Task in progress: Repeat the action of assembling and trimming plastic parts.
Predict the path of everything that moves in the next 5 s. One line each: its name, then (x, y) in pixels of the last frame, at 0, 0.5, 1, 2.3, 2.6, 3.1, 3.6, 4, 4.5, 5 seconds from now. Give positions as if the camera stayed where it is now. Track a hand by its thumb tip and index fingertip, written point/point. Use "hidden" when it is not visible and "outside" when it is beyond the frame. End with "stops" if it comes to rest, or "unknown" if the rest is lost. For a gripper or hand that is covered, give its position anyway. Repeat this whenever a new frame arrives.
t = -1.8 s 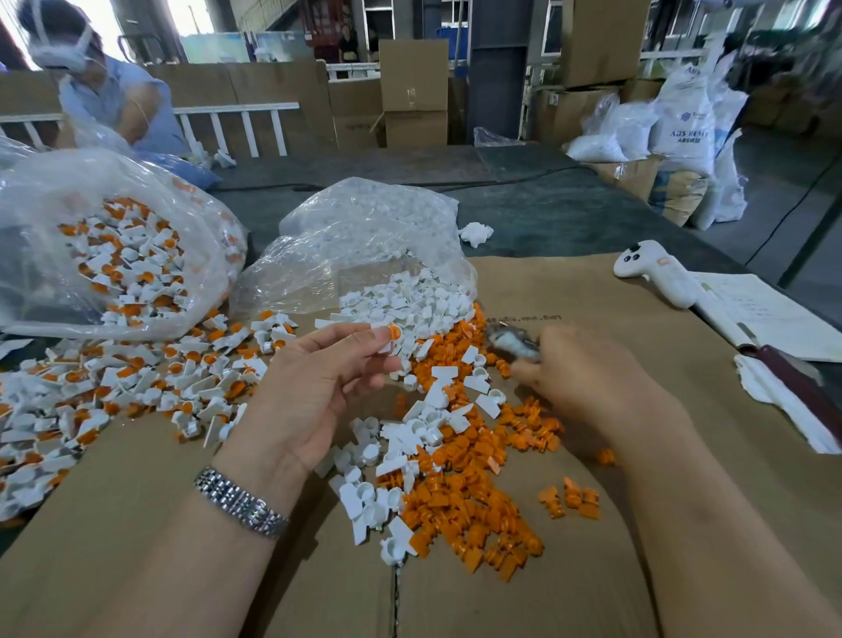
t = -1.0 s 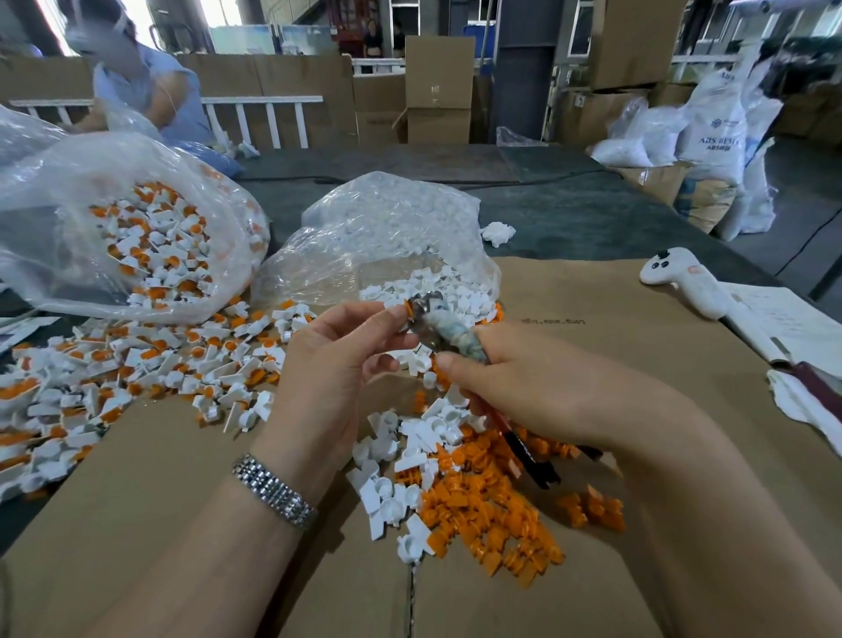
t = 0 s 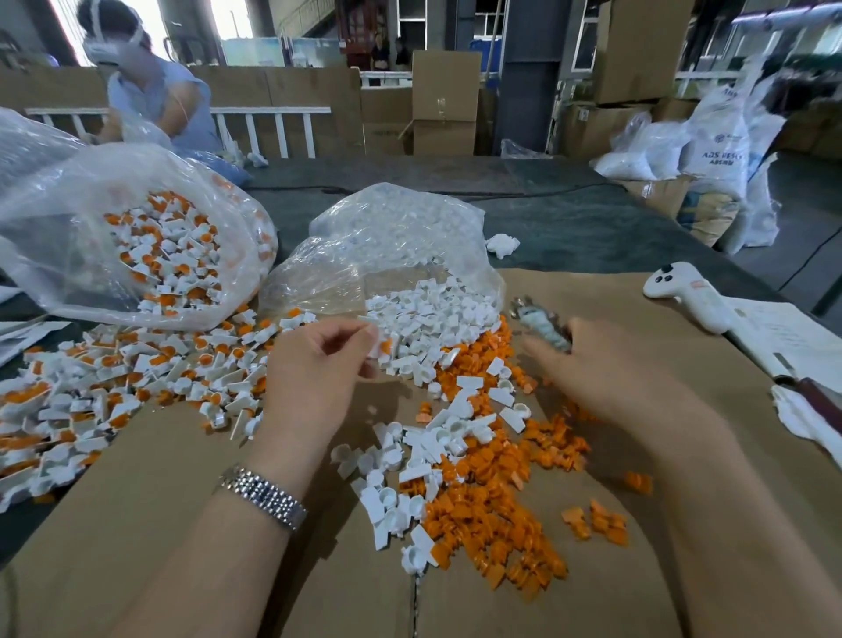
red-and-black cutting pliers with taped neck: (550, 330) (548, 359) (620, 386) (620, 386) (620, 386) (620, 386) (620, 386) (620, 386) (558, 340) (485, 358)
white plastic clip body: hidden hidden (420, 380) (445, 368) (442, 362) (428, 341) (432, 342) (425, 350) (411, 336) (411, 332)
orange plastic insert: hidden hidden hidden hidden hidden (445, 340) (444, 342) (433, 351) (419, 334) (420, 326)
left hand: (369, 326)/(377, 327) (396, 362)/(404, 358) (426, 384)/(442, 361) (435, 390)/(449, 360) (442, 369)/(446, 348) (424, 352)/(440, 332) (431, 341)/(432, 339) (428, 356)/(426, 346) (413, 333)/(413, 328) (411, 332)/(415, 330)
right hand: (521, 334)/(549, 354) (511, 358)/(528, 339) (475, 381)/(475, 377) (451, 354)/(458, 354) (446, 347)/(458, 356) (447, 349)/(443, 327) (446, 348)/(445, 323) (487, 331)/(508, 314) (538, 349)/(560, 371) (456, 367)/(474, 399)

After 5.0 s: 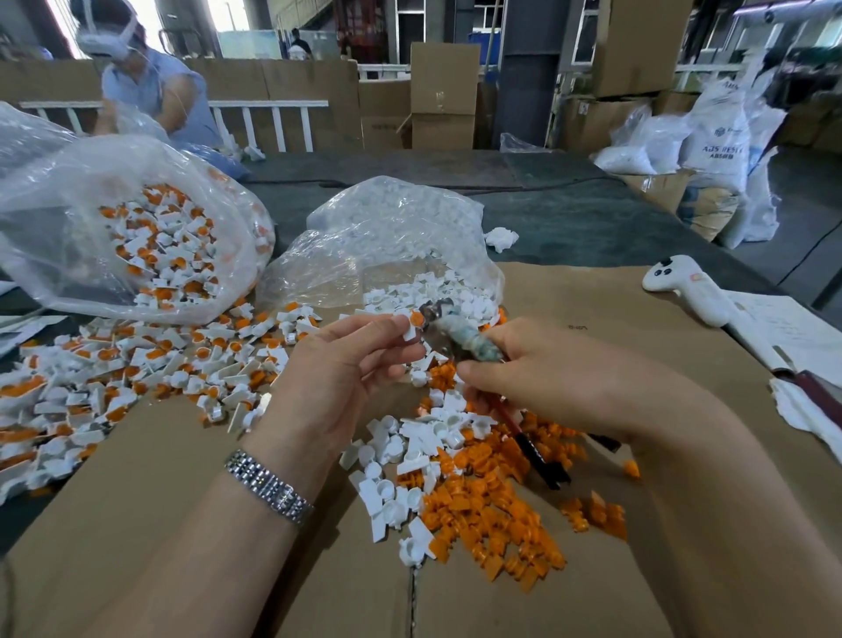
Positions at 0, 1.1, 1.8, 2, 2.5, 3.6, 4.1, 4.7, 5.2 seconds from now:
red-and-black cutting pliers with taped neck: (482, 349) (470, 338) (627, 390) stops
white plastic clip body: (408, 325) (396, 317) (425, 348) (425, 363) hidden hidden hidden hidden hidden
orange plastic insert: (417, 318) (402, 310) (434, 349) (435, 363) hidden hidden hidden hidden hidden
white plastic clip body: hidden hidden hidden hidden hidden hidden (424, 354) (435, 337) (434, 342)
left hand: (408, 325)/(412, 323) (394, 314)/(400, 319) (420, 340)/(422, 345) (424, 351)/(428, 355) (429, 351)/(428, 356) (425, 390)/(438, 378) (426, 360)/(427, 349) (426, 338)/(433, 330) (438, 349)/(438, 319)
right hand: (454, 360)/(472, 392) (439, 324)/(471, 388) (445, 358)/(432, 336) (442, 360)/(430, 352) (439, 361)/(426, 357) (458, 390)/(455, 372) (478, 357)/(475, 360) (452, 327)/(450, 326) (444, 332)/(449, 340)

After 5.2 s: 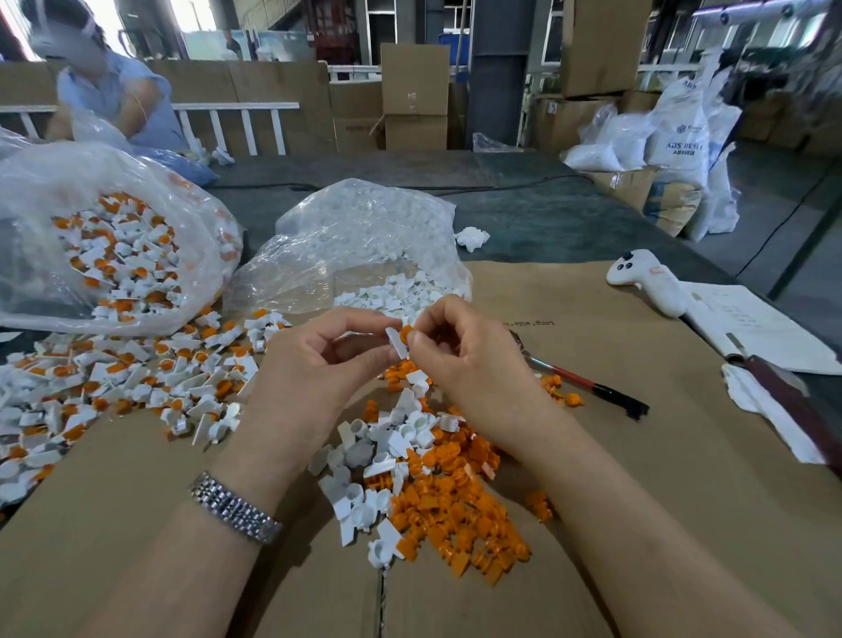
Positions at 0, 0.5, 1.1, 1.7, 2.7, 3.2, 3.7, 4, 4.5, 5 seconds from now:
red-and-black cutting pliers with taped neck: (571, 376) (571, 376) (571, 376) (571, 376) (464, 333) (426, 348) (419, 345) (471, 337) (504, 353) (588, 373)
white plastic clip body: (396, 343) (386, 333) (391, 331) (389, 337) (371, 318) (373, 320) (371, 318) (371, 322) (290, 356) hidden
orange plastic insert: (405, 333) (401, 328) (399, 327) (398, 335) (378, 313) (381, 319) (378, 310) (379, 316) hidden hidden
left hand: (400, 350)/(400, 321) (388, 344)/(393, 311) (386, 339)/(386, 328) (391, 342)/(388, 338) (373, 321)/(370, 319) (378, 331)/(371, 335) (365, 319)/(376, 327) (364, 315)/(374, 326) (311, 347)/(311, 336) (366, 389)/(381, 373)
right hand: (407, 333)/(412, 341) (406, 339)/(401, 315) (405, 337)/(401, 312) (400, 344)/(394, 321) (442, 352)/(466, 384) (396, 361)/(436, 397) (385, 346)/(415, 393) (463, 301)/(476, 362) (484, 364)/(523, 359) (445, 400)/(439, 393)

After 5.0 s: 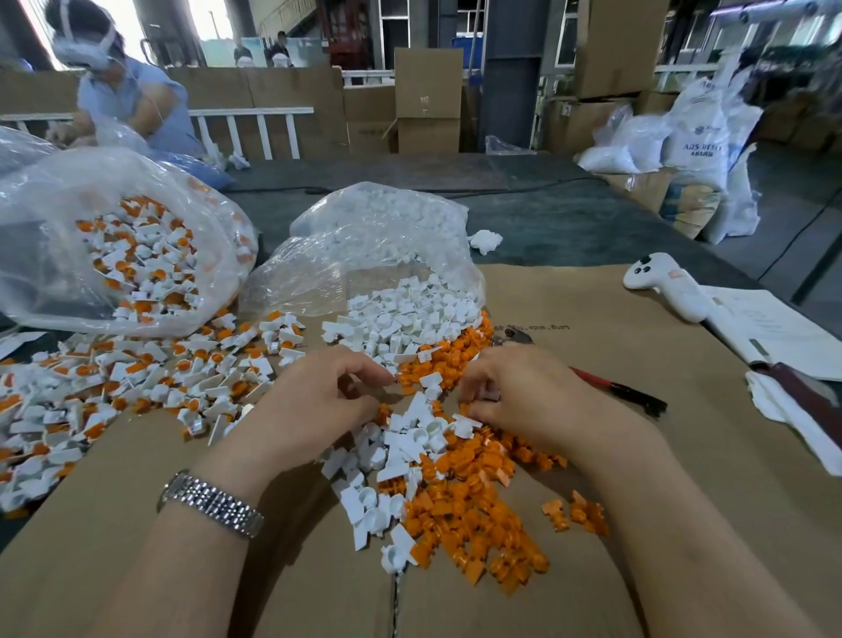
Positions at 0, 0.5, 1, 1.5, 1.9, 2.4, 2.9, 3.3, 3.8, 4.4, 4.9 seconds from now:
red-and-black cutting pliers with taped neck: (589, 379) (589, 379) (589, 379) (589, 379) (589, 379) (589, 379) (589, 379) (589, 379) (536, 372) (472, 345) (440, 356)
white plastic clip body: hidden hidden (416, 376) (420, 356) (424, 339) (412, 340) (409, 342) (412, 346) (402, 344) (385, 327) (384, 331)
orange plastic insert: hidden hidden hidden (443, 357) (435, 346) (425, 329) (424, 336) (421, 343) (408, 337) (392, 323) (392, 327)
left hand: (380, 392)/(395, 376) (422, 384)/(411, 385) (409, 372)/(409, 369) (418, 376)/(420, 375) (425, 351)/(421, 330) (409, 348)/(421, 324) (407, 352)/(410, 333) (418, 350)/(413, 345) (401, 342)/(400, 335) (391, 325)/(392, 322) (389, 335)/(386, 336)
right hand: (459, 404)/(453, 398) (455, 363)/(457, 366) (457, 348)/(457, 349) (443, 349)/(445, 356) (440, 333)/(440, 336) (430, 341)/(431, 331) (431, 345)/(419, 320) (426, 350)/(412, 324) (524, 385)/(556, 382) (449, 363)/(482, 401) (405, 368)/(436, 400)

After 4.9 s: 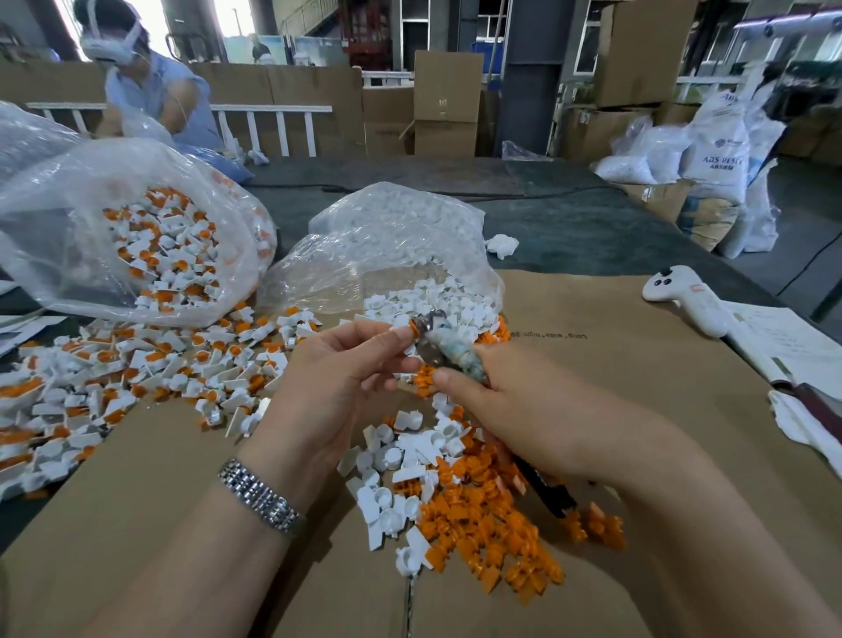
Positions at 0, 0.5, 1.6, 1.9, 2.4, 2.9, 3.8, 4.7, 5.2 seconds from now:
red-and-black cutting pliers with taped neck: (466, 359) (478, 354) (634, 392) (634, 392) (634, 392) (634, 392) (634, 392) (634, 392) (544, 356)
white plastic clip body: (407, 332) (385, 331) hidden hidden hidden hidden hidden hidden hidden
orange plastic insert: (414, 328) (389, 321) hidden hidden hidden hidden hidden hidden hidden
white plastic clip body: hidden hidden (441, 390) (428, 378) (430, 351) (434, 347) (424, 341) (422, 348) (411, 338)
orange plastic insert: hidden hidden hidden hidden hidden hidden (438, 336) (430, 345) (416, 331)
left hand: (412, 335)/(408, 336) (382, 323)/(382, 323) (441, 393)/(436, 391) (428, 374)/(426, 368) (422, 360)/(439, 346) (426, 355)/(441, 338) (421, 346)/(428, 328) (423, 352)/(417, 345) (413, 334)/(409, 329)
right hand: (427, 369)/(457, 403) (435, 357)/(476, 401) (435, 408)/(453, 407) (449, 412)/(454, 400) (456, 345)/(460, 325) (443, 334)/(441, 326) (445, 346)/(439, 323) (449, 342)/(450, 303) (529, 370)/(556, 382)

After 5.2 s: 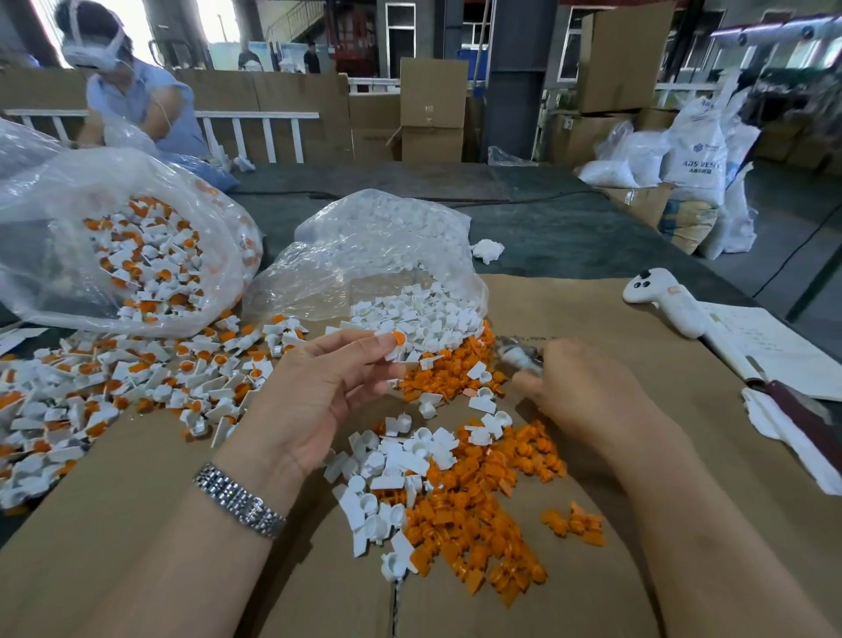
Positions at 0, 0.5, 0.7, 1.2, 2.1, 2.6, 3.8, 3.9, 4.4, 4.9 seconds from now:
red-and-black cutting pliers with taped neck: (524, 360) (460, 363) (450, 361) (447, 360) (433, 355) (530, 353) (590, 394) stops
white plastic clip body: hidden hidden hidden hidden hidden hidden (428, 374) (426, 371) (417, 355) (427, 366)
orange plastic insert: hidden hidden hidden hidden hidden hidden hidden (440, 368) (448, 331) (432, 357)
left hand: (395, 341)/(392, 336) (395, 330)/(395, 329) (395, 330)/(394, 330) (393, 330)/(397, 334) (382, 323)/(391, 329) (303, 344)/(308, 343) (419, 380)/(424, 365) (423, 377)/(427, 359) (413, 359)/(422, 341) (418, 366)/(428, 349)
right hand: (512, 373)/(539, 385) (439, 373)/(464, 398) (421, 371)/(445, 395) (408, 354)/(441, 407) (399, 344)/(434, 404) (507, 358)/(542, 366) (450, 368)/(452, 367) (441, 374)/(433, 367) (458, 335)/(443, 324) (440, 360)/(433, 354)

